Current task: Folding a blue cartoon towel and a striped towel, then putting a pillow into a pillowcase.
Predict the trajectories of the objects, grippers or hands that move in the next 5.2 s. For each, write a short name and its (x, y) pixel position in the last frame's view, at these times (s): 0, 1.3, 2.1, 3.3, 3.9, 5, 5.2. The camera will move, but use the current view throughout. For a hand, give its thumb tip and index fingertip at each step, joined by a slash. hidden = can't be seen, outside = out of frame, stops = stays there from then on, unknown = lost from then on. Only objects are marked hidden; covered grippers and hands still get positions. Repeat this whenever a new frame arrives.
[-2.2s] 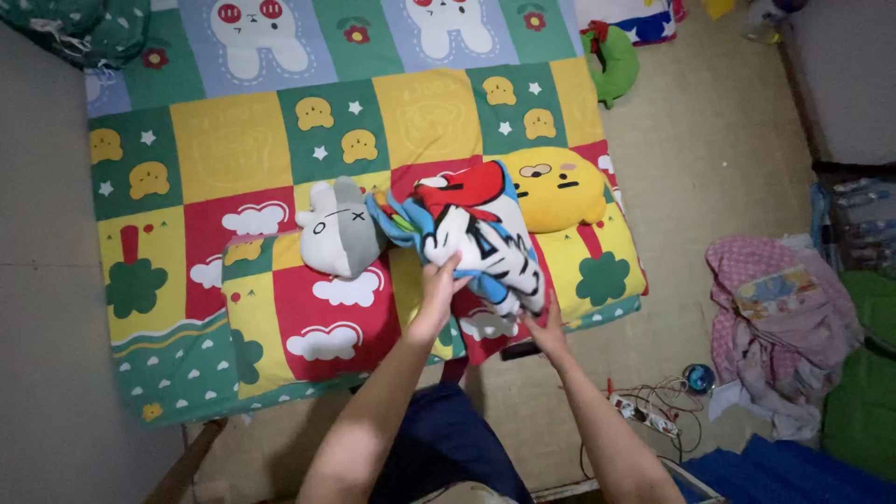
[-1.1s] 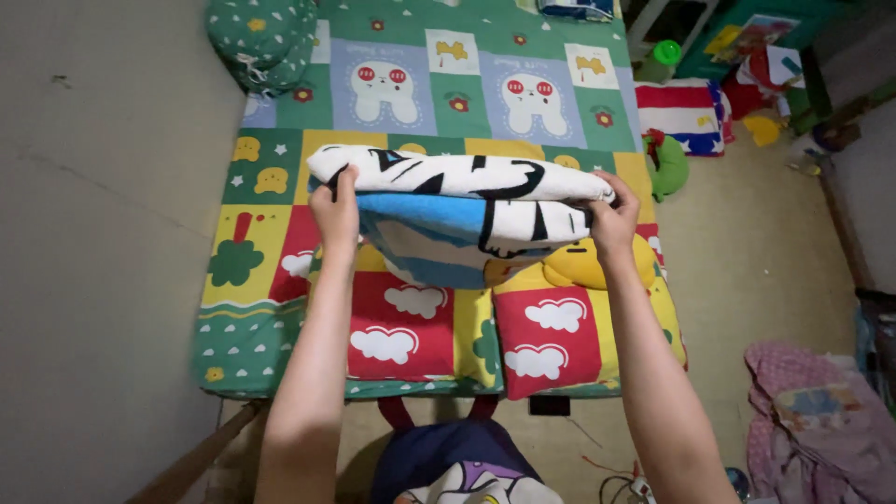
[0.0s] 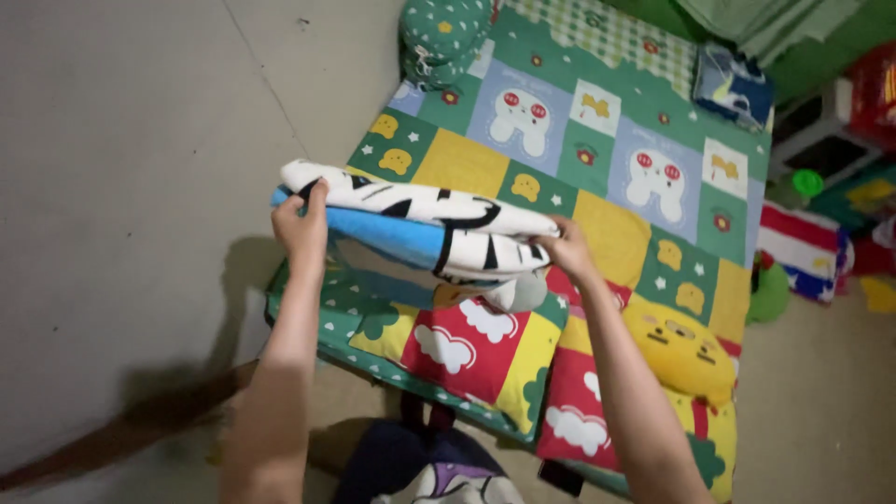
blue cartoon bird towel: (420, 235) (318, 80) (328, 227) (336, 201) (336, 195) (342, 202) (343, 205)
left hand: (324, 184)/(321, 212) (273, 99)/(273, 107) (249, 287)/(248, 296) (369, 296)/(353, 257) (339, 273)/(348, 251) (368, 279)/(345, 263) (372, 285)/(349, 267)
right hand: (528, 244)/(526, 227) (424, 161)/(428, 129) (363, 321)/(377, 300) (401, 225)/(426, 229) (409, 218)/(412, 216) (425, 182)/(436, 171) (430, 184)/(441, 175)

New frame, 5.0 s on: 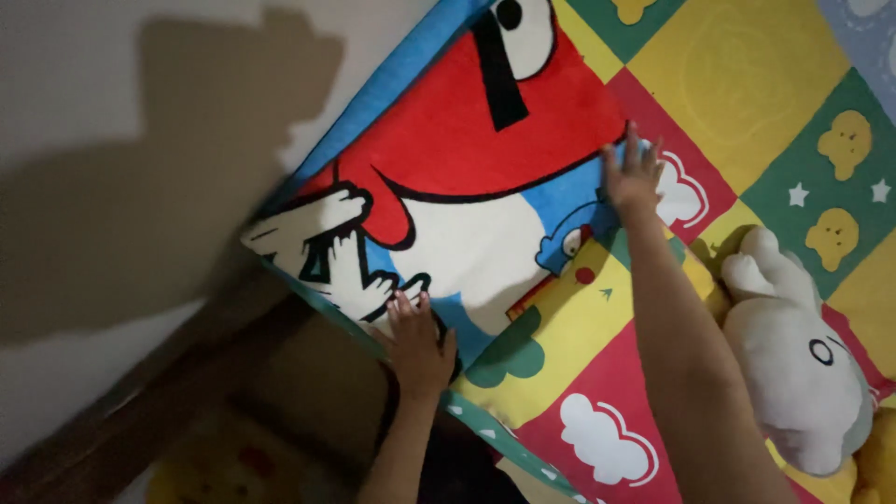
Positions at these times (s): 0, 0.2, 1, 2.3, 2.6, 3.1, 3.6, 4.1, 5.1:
blue cartoon bird towel: (448, 182) (449, 187) (436, 198) (430, 214) (449, 226) (413, 214) stops
left hand: (455, 328)/(423, 292) (458, 335)/(427, 297) (364, 245)/(317, 212) (352, 274)/(319, 244) (383, 268)/(334, 227) (366, 266)/(315, 239) (408, 343)/(374, 312) (399, 342)/(359, 311) (581, 409)/(567, 356)
right hand: (605, 144)/(631, 123) (614, 154)/(641, 136) (485, 122)/(482, 84) (392, 164)/(385, 117) (402, 214)/(391, 185) (514, 194)/(519, 152) (548, 209)/(552, 176) (650, 333)/(645, 311) outside

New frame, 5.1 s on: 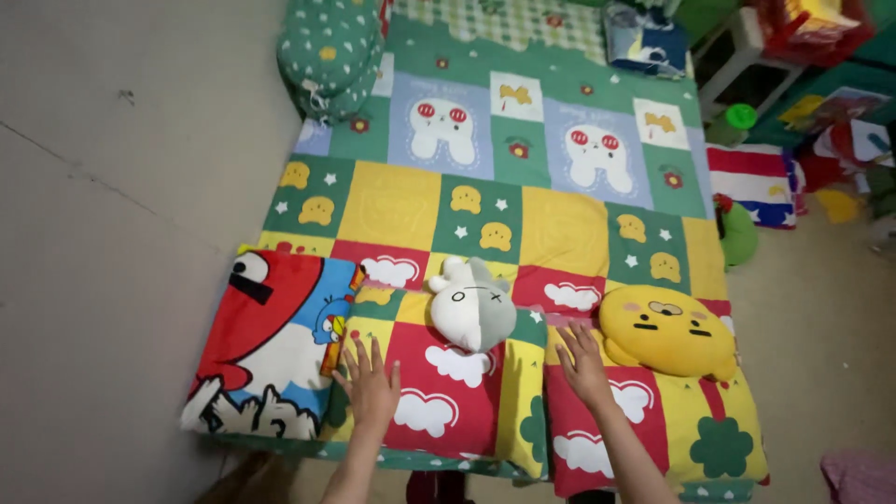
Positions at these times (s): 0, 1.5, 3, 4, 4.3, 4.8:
left hand: (397, 364)/(373, 341) (814, 486)/(805, 436) outside outside outside outside
right hand: (557, 349)/(559, 330) outside outside outside outside outside

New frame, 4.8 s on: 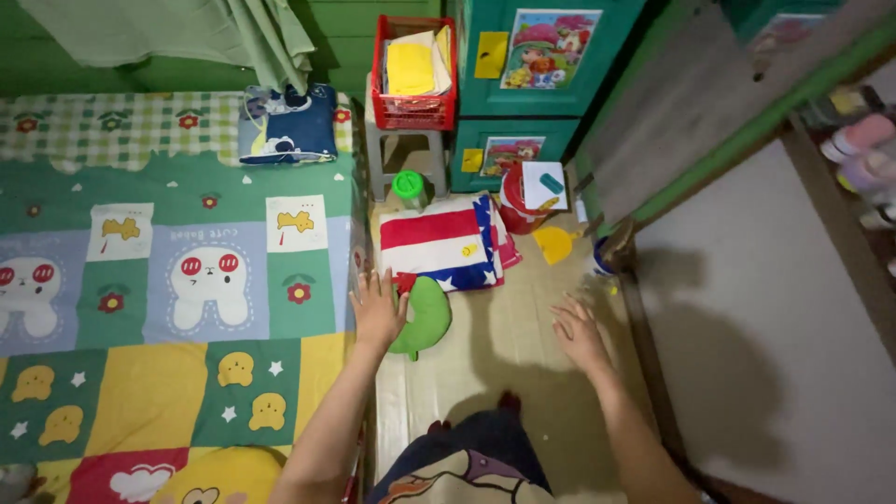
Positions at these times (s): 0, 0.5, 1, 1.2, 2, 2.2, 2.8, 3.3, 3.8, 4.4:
small yellow smiley clip: (469, 251) (469, 251) (469, 251) (469, 251) (469, 251) (469, 251) (500, 265) (503, 262) (506, 254) (554, 221)
left hand: (408, 297)/(388, 270) (433, 241)/(412, 224) (461, 234)/(441, 220) (462, 243)/(445, 233) (470, 279)/(462, 278) (485, 285)/(478, 284) (493, 284)/(494, 277) (494, 295)/(496, 282) stops
right hand: (553, 321)/(550, 309) (560, 233)/(553, 227) (554, 215)/(545, 212) (551, 219)/(541, 216) (531, 251)/(526, 250) (525, 258)/(523, 260) (513, 281)/(505, 270) (510, 278)/(510, 277) (516, 270)/(515, 271) (579, 239)/(586, 232)

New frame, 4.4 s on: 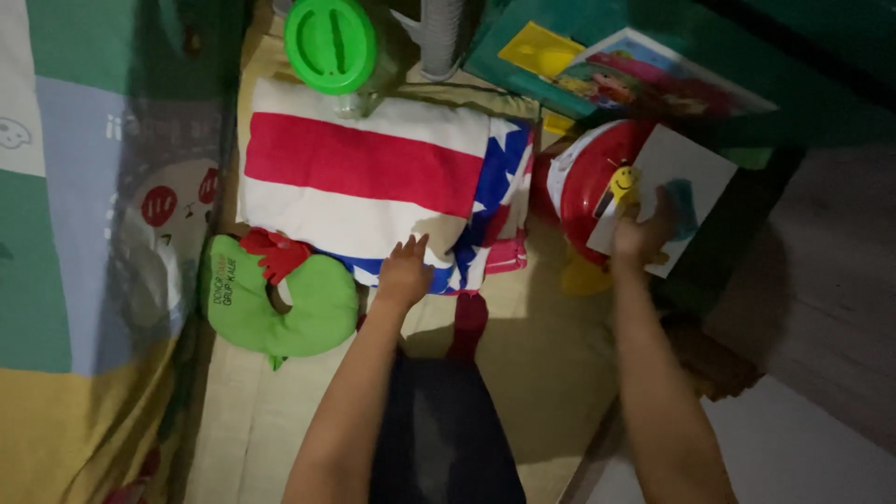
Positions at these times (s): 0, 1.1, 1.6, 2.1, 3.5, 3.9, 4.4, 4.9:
red, white and blue striped towel: (381, 179) (379, 260) (373, 260) (395, 345) hidden hidden hidden hidden
small yellow smiley clip: (624, 185) (641, 254) (641, 254) (641, 254) (641, 254) (641, 254) (641, 254) hidden
left hand: (430, 268)/(424, 236) (378, 296)/(367, 274) (372, 312)/(361, 289) (347, 305)/(332, 278) outside unknown
right hand: (635, 202)/(657, 191) (456, 253)/(470, 221) (458, 310)/(469, 287) (469, 371)/(469, 329) unknown

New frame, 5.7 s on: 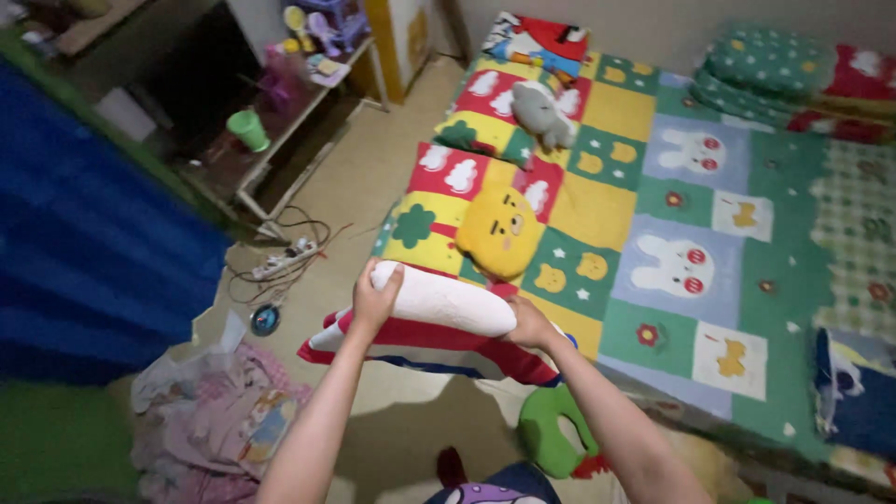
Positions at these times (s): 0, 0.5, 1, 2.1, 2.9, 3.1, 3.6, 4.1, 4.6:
red, white and blue striped towel: (441, 322) (383, 297) (374, 235) (294, 149) (309, 86) (317, 63) (355, 38) (387, 12) outside
left hand: (402, 265)/(391, 267) (318, 244)/(312, 252) (320, 189)/(314, 195) (238, 114)/(237, 124) (272, 48)/(270, 59) (284, 25)/(278, 38) (332, 0)/(328, 11) outside outside
right hand: (499, 343)/(500, 313) (440, 301)/(443, 282) (425, 247)/(430, 231) (338, 154)/(350, 149) (342, 93)/(354, 91) (347, 69)/(357, 66) (378, 48)/(390, 49) (401, 23)/(415, 30) outside

